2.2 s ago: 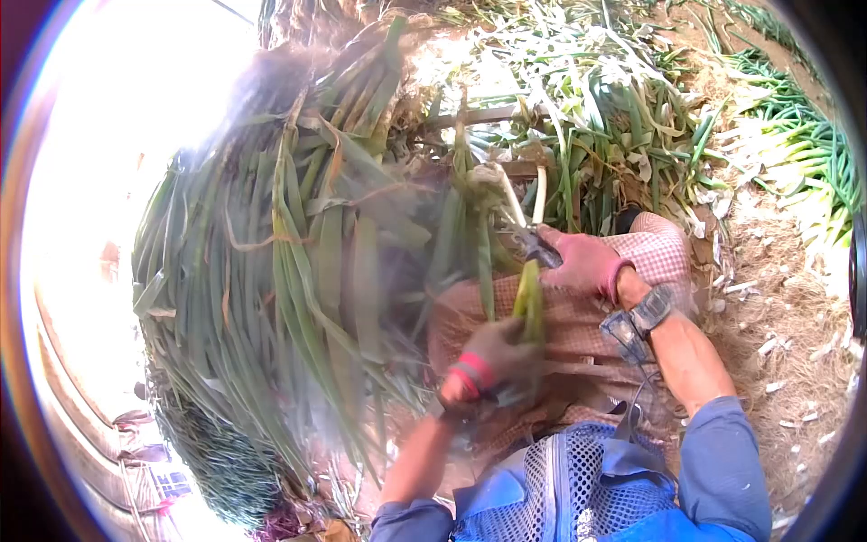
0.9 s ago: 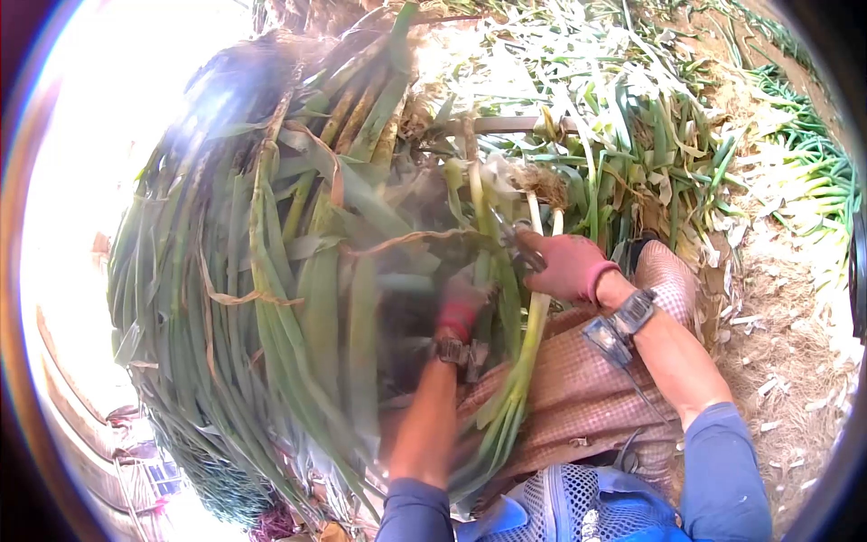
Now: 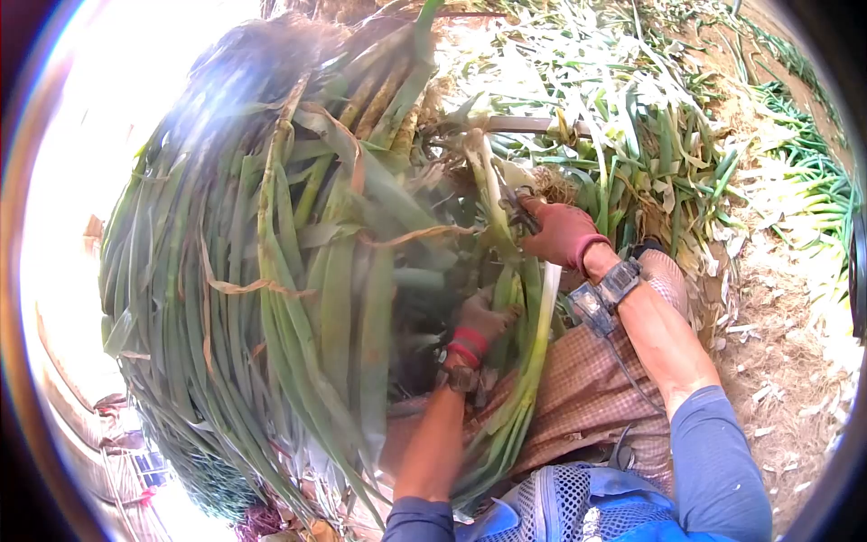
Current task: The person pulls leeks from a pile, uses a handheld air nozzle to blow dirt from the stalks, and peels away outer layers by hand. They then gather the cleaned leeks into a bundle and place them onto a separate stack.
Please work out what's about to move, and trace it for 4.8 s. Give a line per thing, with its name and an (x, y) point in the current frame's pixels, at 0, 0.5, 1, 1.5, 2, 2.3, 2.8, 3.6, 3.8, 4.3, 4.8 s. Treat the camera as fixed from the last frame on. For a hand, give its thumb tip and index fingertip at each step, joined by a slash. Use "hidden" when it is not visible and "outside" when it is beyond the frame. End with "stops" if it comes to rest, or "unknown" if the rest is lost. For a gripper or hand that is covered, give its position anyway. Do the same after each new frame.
handheld air nozzle: (520, 213) (572, 300) (592, 312) (572, 332) (515, 313) (527, 215) (589, 160) (586, 326) (585, 341) (557, 344) (524, 358)
long leek with roots: (505, 253) (517, 269) (557, 284) (581, 285) (582, 270) (577, 291) (575, 288) (570, 324) stops
slender leek: (267, 203) (267, 203) (267, 203) (267, 203) (267, 203) (267, 203) (267, 203) (267, 203) (267, 203) (267, 203) (275, 247)
left hand: (517, 303)/(511, 286) (528, 310)/(523, 294) (572, 337)/(556, 321) (582, 364)/(576, 355) (581, 375)/(586, 350) (586, 372)/(590, 354) (585, 354)/(587, 340) (399, 364)/(354, 329) (383, 377)/(322, 348) (341, 374)/(288, 352) (279, 339)/(251, 319)
right hand: (527, 240)/(527, 194) (584, 327)/(573, 270) (605, 347)/(596, 285) (587, 359)/(567, 302) (549, 324)/(511, 303) (544, 237)/(515, 193) (596, 191)/(577, 151) (583, 368)/(587, 296) (582, 382)/(584, 309) (560, 383)/(559, 309) (527, 412)/(520, 322)

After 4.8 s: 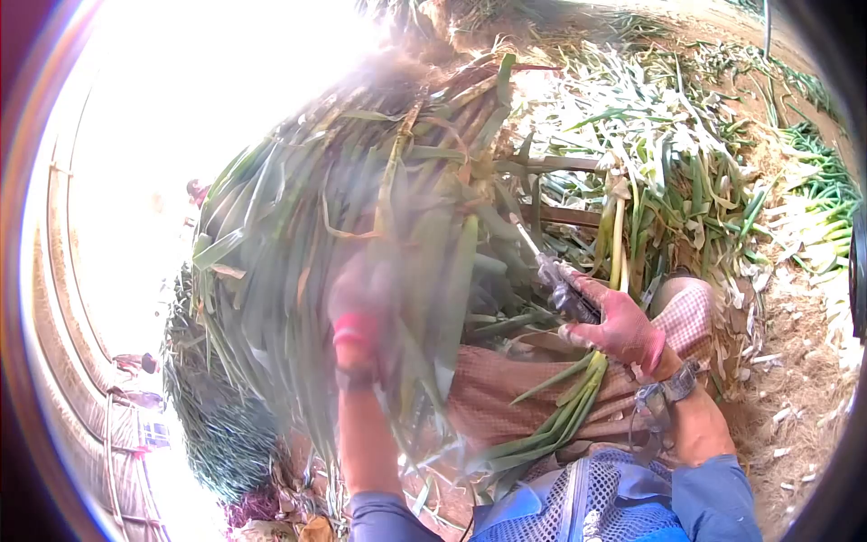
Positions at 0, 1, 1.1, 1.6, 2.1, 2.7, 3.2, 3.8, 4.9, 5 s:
handheld air nozzle: (565, 290) (452, 196) (447, 181) (460, 226) (448, 209) (480, 258) (589, 258) (510, 279) (523, 282) (527, 278)
slender leek: (383, 217) (408, 207) (408, 211) (411, 240) (422, 263) (478, 314) (556, 351) stops
thick leek: hidden hidden hidden hidden hidden hidden hidden (417, 214) (433, 208) (436, 209)
left hand: (391, 260)/(366, 249) (409, 244)/(398, 226) (411, 251)/(401, 237) (419, 275)/(419, 265) (435, 316)/(432, 306) (483, 371)/(475, 363) (437, 308)/(432, 291) (415, 232)/(404, 235) (443, 221)/(429, 240) (446, 225)/(434, 246)
right hand: (566, 329)/(564, 269) (453, 222)/(453, 173) (448, 207)/(451, 161) (460, 255)/(455, 204) (453, 237)/(450, 187) (492, 287)/(479, 232) (587, 282)/(594, 235) (518, 314)/(510, 256) (531, 318)/(521, 255) (533, 318)/(522, 257)

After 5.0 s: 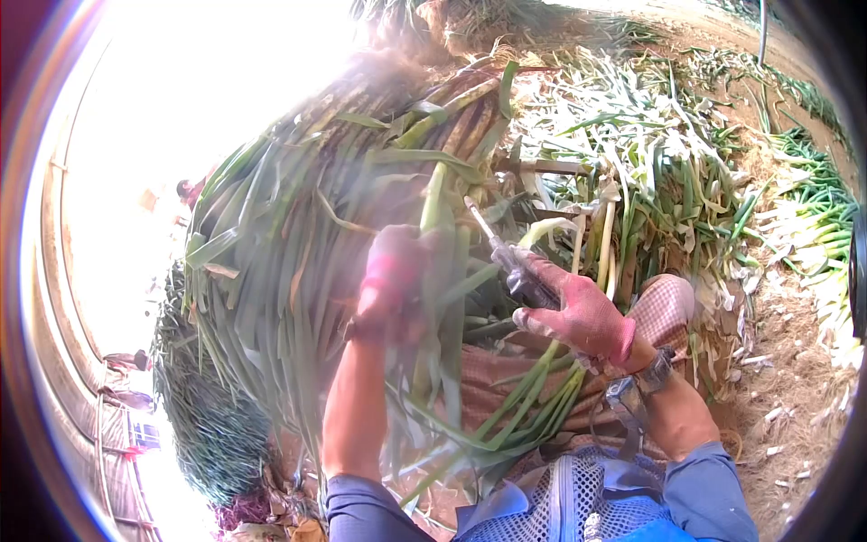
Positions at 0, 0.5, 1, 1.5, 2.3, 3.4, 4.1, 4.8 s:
handheld air nozzle: (522, 278) (541, 267) (500, 266) (572, 170) (515, 198) (526, 185) (510, 155) (552, 313)
thick leek: (432, 210) (442, 225) (450, 254) (447, 256) (482, 250) (472, 247) (456, 266) (545, 277)
left hand: (442, 226)/(429, 246) (441, 248)/(435, 267) (453, 279)/(446, 295) (457, 284)/(442, 300) (486, 293)/(467, 311) (469, 306)/(474, 315) (443, 382)/(450, 385) (542, 347)/(532, 338)
right hand: (527, 317)/(517, 258) (543, 303)/(535, 246) (504, 298)/(494, 243) (572, 198)/(557, 155) (516, 221)/(523, 183) (525, 204)/(526, 165) (514, 170)/(516, 141) (563, 343)/(551, 282)

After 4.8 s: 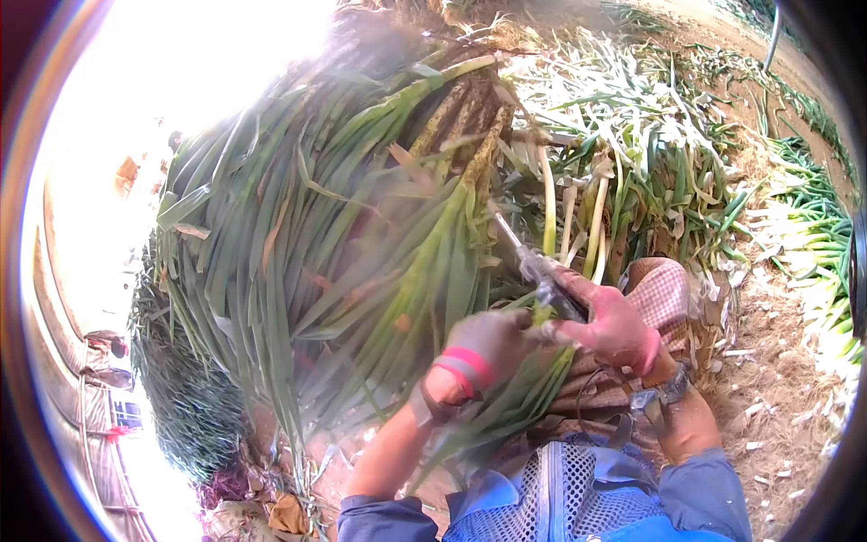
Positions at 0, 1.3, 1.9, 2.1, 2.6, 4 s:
handheld air nozzle: (549, 283) (508, 189) (536, 234) (556, 301) (567, 279) (516, 279)
leek with broad leaves: (451, 217) (463, 193) (478, 212) (483, 219) (547, 256) (588, 338)
leek with rooted white stalk: hidden hidden hidden hidden (500, 222) (468, 242)
left hand: (534, 320)/(522, 310) (453, 246)/(429, 218) (461, 264)/(437, 252) (470, 265)/(445, 256) (540, 315)/(511, 305) (473, 283)/(467, 276)
right hand: (560, 316)/(549, 250) (508, 206)/(518, 170) (539, 260)/(534, 214) (560, 327)/(553, 269) (575, 307)/(570, 256) (520, 310)/(517, 258)

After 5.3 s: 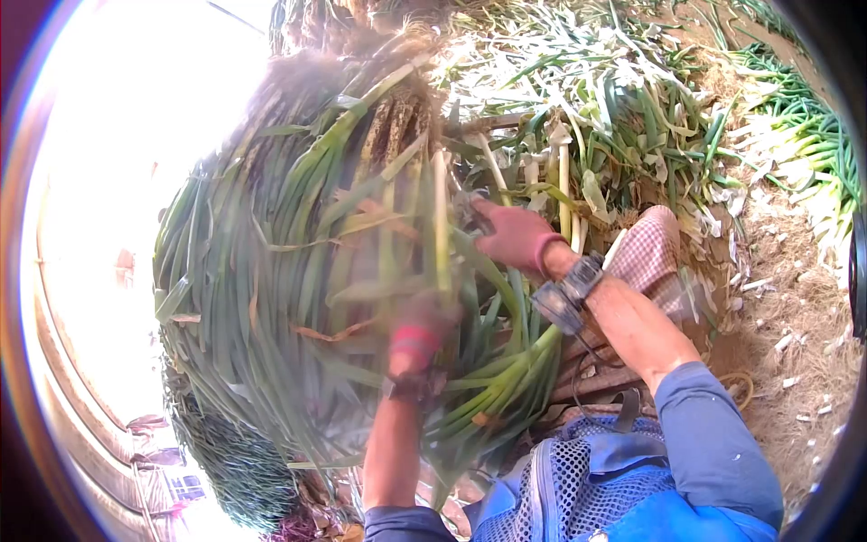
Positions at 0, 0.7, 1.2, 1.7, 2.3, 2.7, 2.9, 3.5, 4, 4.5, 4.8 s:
handheld air nozzle: (473, 217) (509, 285) (543, 268) (544, 243) (540, 271) (536, 283) (531, 287) (540, 282) (541, 287) (514, 271) (517, 291)
leek with rooted white stalk: (443, 264) (455, 276) (494, 276) (527, 306) (517, 314) stops
left hand: (462, 302)/(445, 297) (466, 308)/(452, 299) (506, 316)/(485, 312) (541, 355)/(529, 348) (487, 280)/(465, 274) (461, 268)/(456, 271) (440, 226)/(448, 226) (485, 272)/(452, 236) (476, 276)/(459, 241) (462, 288)/(449, 257) (459, 283)/(456, 260)
right hand: (480, 240)/(478, 197) (527, 310)/(511, 259) (548, 303)/(540, 246) (551, 270)/(550, 223) (550, 304)/(543, 251) (547, 314)/(534, 261) (543, 315)/(532, 267) (546, 310)/(536, 259) (553, 314)/(541, 260) (531, 297)/(514, 250) (535, 318)/(515, 272)

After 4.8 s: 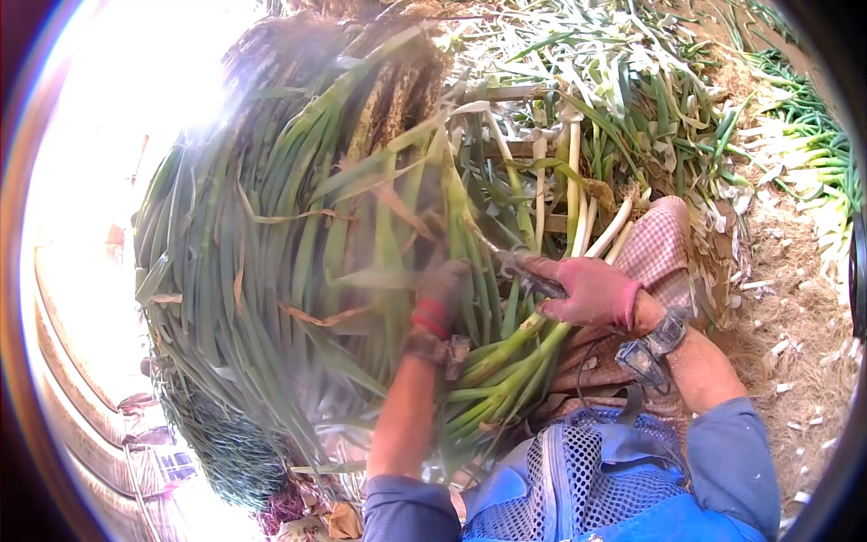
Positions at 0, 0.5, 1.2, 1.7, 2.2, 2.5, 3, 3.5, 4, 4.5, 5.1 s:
handheld air nozzle: (528, 275) (498, 216) (499, 191) (530, 254) (545, 257) (559, 241) (572, 187) (509, 195) (517, 206) (498, 203) (516, 203)
leek with loose outer leaves: (458, 228) (453, 218) (468, 208) (459, 216) (508, 187) (508, 187) (476, 205) (495, 219) (495, 236) (502, 242) (507, 241)
left hand: (462, 262)/(459, 236) (457, 259)/(454, 227) (466, 252)/(485, 238) (461, 245)/(455, 239) (461, 107)/(471, 108) (467, 67)/(477, 73) (488, 222)/(478, 215) (509, 266)/(499, 255) (513, 291)/(495, 284) (520, 296)/(505, 296) (516, 299)/(510, 298)
right hand: (547, 306)/(526, 254) (512, 236)/(498, 193) (509, 208)/(493, 169) (552, 281)/(528, 236) (560, 281)/(542, 234) (563, 263)/(551, 219) (569, 218)/(559, 175) (516, 211)/(508, 176) (526, 225)/(522, 189) (518, 226)/(505, 197) (524, 220)/(521, 189)

